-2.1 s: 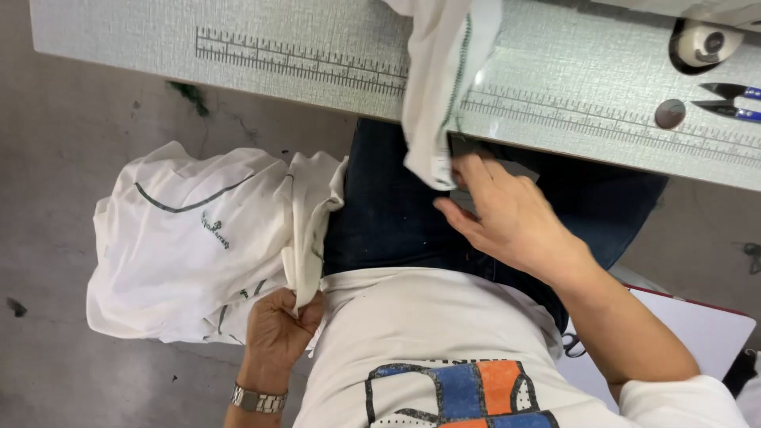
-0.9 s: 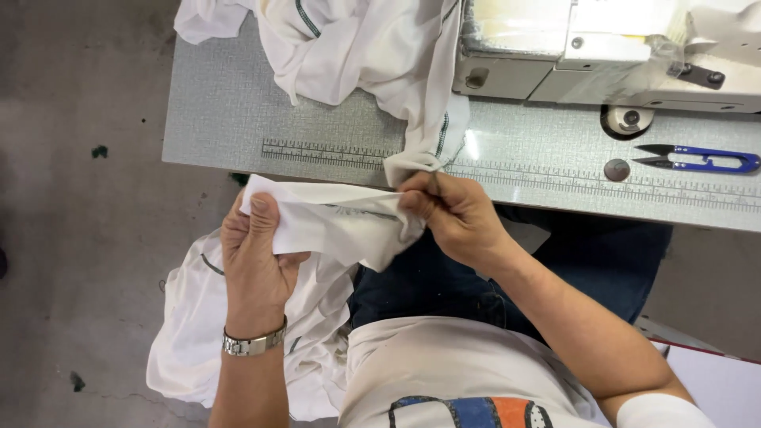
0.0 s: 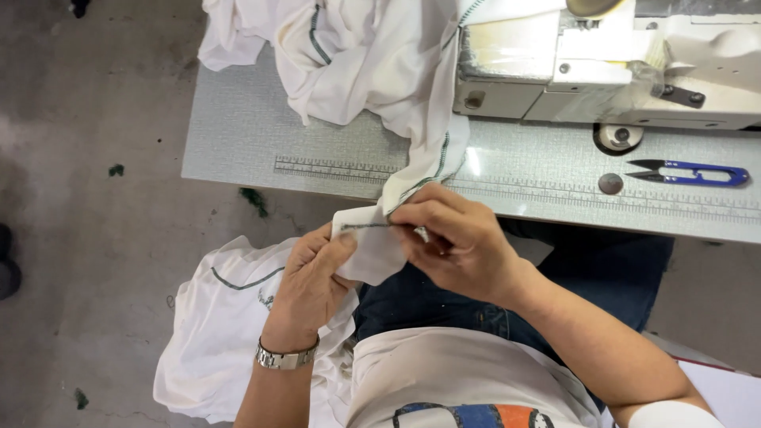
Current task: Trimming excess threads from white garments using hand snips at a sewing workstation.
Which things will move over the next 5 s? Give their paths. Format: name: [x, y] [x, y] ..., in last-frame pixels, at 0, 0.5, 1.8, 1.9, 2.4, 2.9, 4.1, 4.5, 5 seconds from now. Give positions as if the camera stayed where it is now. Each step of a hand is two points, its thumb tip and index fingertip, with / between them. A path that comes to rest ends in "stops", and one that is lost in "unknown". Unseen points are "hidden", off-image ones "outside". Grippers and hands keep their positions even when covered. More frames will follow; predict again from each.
white garment with green stitching: [369, 244] [386, 243] [238, 248] [266, 264] [345, 227] [358, 261] [385, 242] [351, 229] [369, 250]
left hand: [355, 230]/[371, 244] [372, 252]/[388, 241] [151, 244]/[169, 232] [231, 252]/[253, 251] [288, 202]/[279, 188] [351, 236]/[365, 240] [361, 227]/[372, 251] [328, 215]/[305, 259] [355, 237]/[362, 264]
right hand: [396, 227]/[389, 220] [396, 236]/[385, 238] [639, 262]/[623, 239] [519, 262]/[507, 240] [359, 191]/[354, 194] [438, 188]/[425, 176] [418, 213]/[412, 218] [486, 195]/[467, 209] [387, 254]/[417, 270]

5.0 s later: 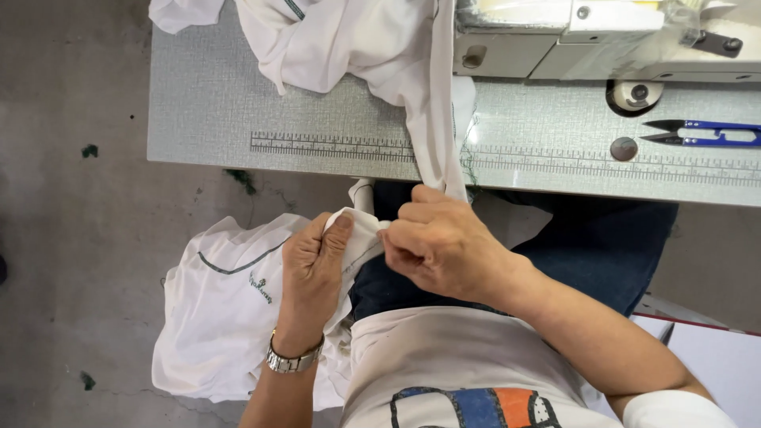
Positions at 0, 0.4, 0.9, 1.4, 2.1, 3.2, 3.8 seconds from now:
white garment with green stitching: [360, 235] [317, 242] [336, 221] [349, 219] [366, 246] [341, 236] [343, 227]
left hand: [344, 221]/[353, 250] [269, 218]/[289, 233] [302, 218]/[323, 233] [314, 217]/[334, 212] [345, 238]/[307, 195] [324, 242]/[341, 244] [336, 238]/[353, 250]
right hand: [379, 241]/[412, 257] [490, 219]/[534, 263] [371, 227]/[372, 214] [396, 223]/[400, 230] [332, 212]/[326, 221] [322, 190]/[314, 191] [355, 237]/[355, 238]

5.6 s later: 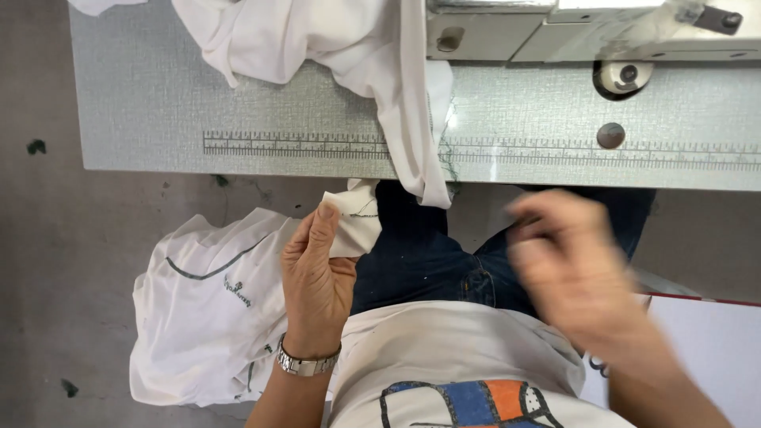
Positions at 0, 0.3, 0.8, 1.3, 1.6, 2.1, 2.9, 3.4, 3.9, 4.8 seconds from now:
white garment with green stitching: [354, 220] [359, 215] [364, 213] [366, 209] [368, 211] [353, 228] [320, 242] [308, 251] [296, 268] [334, 222]
blue thread snips: hidden [399, 239] [402, 227] [410, 217] [414, 229] [420, 248] [365, 254] [425, 231] [364, 213] [368, 247]
left hand: [326, 213]/[330, 205] [337, 208]/[344, 206] [347, 205]/[350, 202] [375, 218]/[367, 217] [382, 234]/[373, 229] [334, 234]/[332, 231] [286, 245]/[288, 239] [268, 251]/[267, 239] [282, 257]/[271, 223] [321, 243]/[323, 232]
right hand: [534, 246]/[534, 201] [389, 250]/[377, 238] [393, 237]/[383, 233] [404, 223]/[399, 231] [412, 228]/[406, 231] [382, 242]/[381, 227] [346, 244]/[344, 233] [371, 245]/[378, 247] [308, 233]/[311, 239] [355, 254]/[338, 239]

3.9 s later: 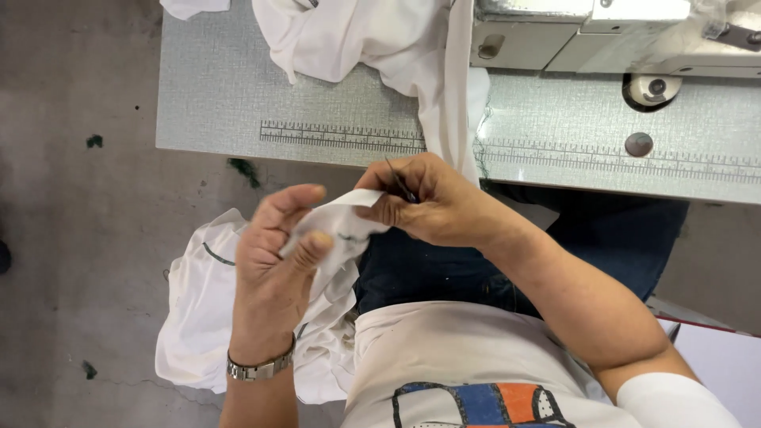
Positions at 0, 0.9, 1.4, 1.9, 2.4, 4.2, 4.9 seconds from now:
white garment with green stitching: [335, 238] [367, 210] [369, 211] [374, 212] [377, 213] [61, 178] [264, 165]
blue thread snips: [403, 187] [401, 227] [405, 228] [396, 219] [397, 220] [300, 65] [468, 67]
left hand: [324, 227]/[315, 198] [354, 227]/[356, 218] [360, 228]/[362, 221] [366, 229]/[368, 229] [370, 230]/[371, 236] outside [13, 173]/[33, 165]
right hand: [350, 205]/[351, 212] [387, 234]/[372, 220] [391, 231]/[380, 226] [388, 227]/[382, 234] [387, 223]/[382, 227] [267, 137]/[311, 120] [416, 93]/[385, 81]

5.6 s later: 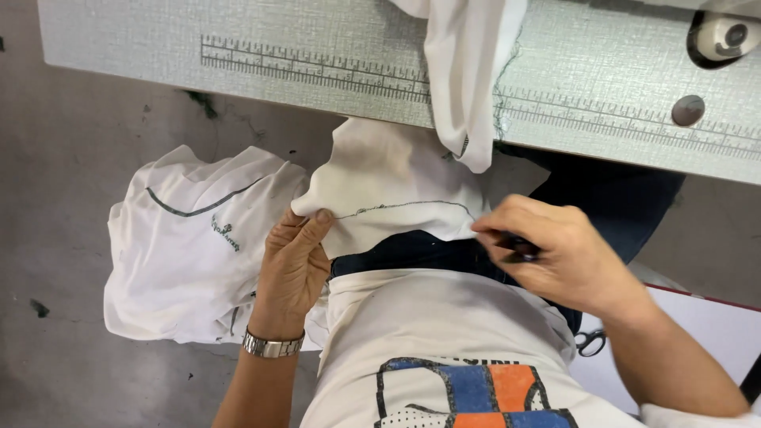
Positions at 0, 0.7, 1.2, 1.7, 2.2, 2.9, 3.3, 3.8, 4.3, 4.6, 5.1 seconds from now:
white garment with green stitching: [386, 190] [385, 189] [378, 188] [381, 189] [386, 186] [382, 187] [376, 197] [385, 192] [379, 195] [383, 187] [401, 181]
blue thread snips: [518, 247] [411, 225] [390, 240] [425, 210] [426, 204] [438, 192] [422, 209] [401, 231] [418, 210] [420, 214] [465, 180]
left hand: [322, 215]/[319, 194] [352, 233]/[345, 212] [360, 236]/[337, 201] [374, 237]/[349, 204] [385, 238]/[369, 212] [374, 245]/[373, 227] [355, 222]/[364, 216] [353, 217]/[356, 225] [345, 219]/[350, 225] [372, 225]/[368, 217] [378, 186]/[383, 178]
right hand: [491, 239]/[474, 233] [389, 232]/[385, 220] [374, 227]/[369, 223] [392, 228]/[386, 227] [396, 224]/[391, 226] [396, 220]/[400, 222] [413, 197]/[393, 186] [384, 243]/[386, 245] [384, 226]/[381, 201] [385, 220]/[384, 224] [438, 195]/[442, 181]

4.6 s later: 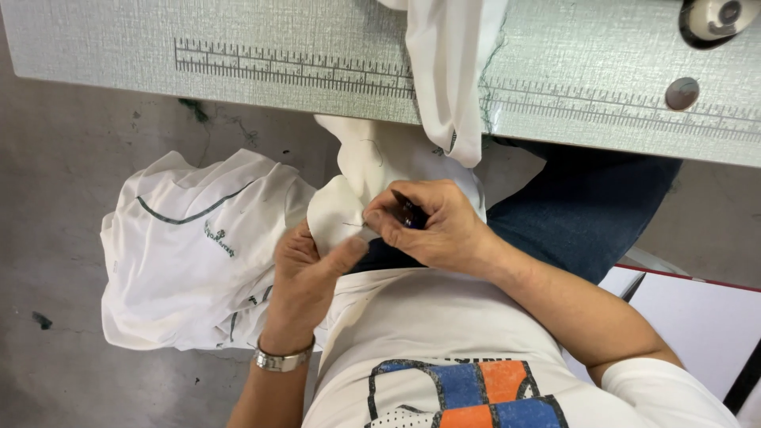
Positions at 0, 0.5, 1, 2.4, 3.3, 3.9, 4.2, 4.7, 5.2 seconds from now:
white garment with green stitching: [371, 184] [388, 178] [381, 170] [380, 177] [381, 178] [384, 176] [378, 186] [373, 176] [376, 176]
blue thread snips: [409, 210] [454, 174] [431, 198] [441, 204] [414, 219] [424, 208] [459, 191] [407, 211] [397, 214]
left hand: [361, 224]/[357, 216] [365, 184]/[370, 175] [379, 183]/[383, 168] [373, 200]/[373, 180] [363, 221]/[365, 210] [379, 212]/[395, 226] [362, 206]/[356, 206] [349, 209]/[348, 209] [359, 214]/[359, 218]
right hand: [374, 218]/[373, 222] [427, 191]/[431, 176] [421, 201]/[402, 185] [420, 203]/[414, 203] [401, 211]/[398, 219] [400, 212]/[391, 206] [417, 209]/[415, 200] [383, 222]/[376, 206] [383, 215]/[378, 213]

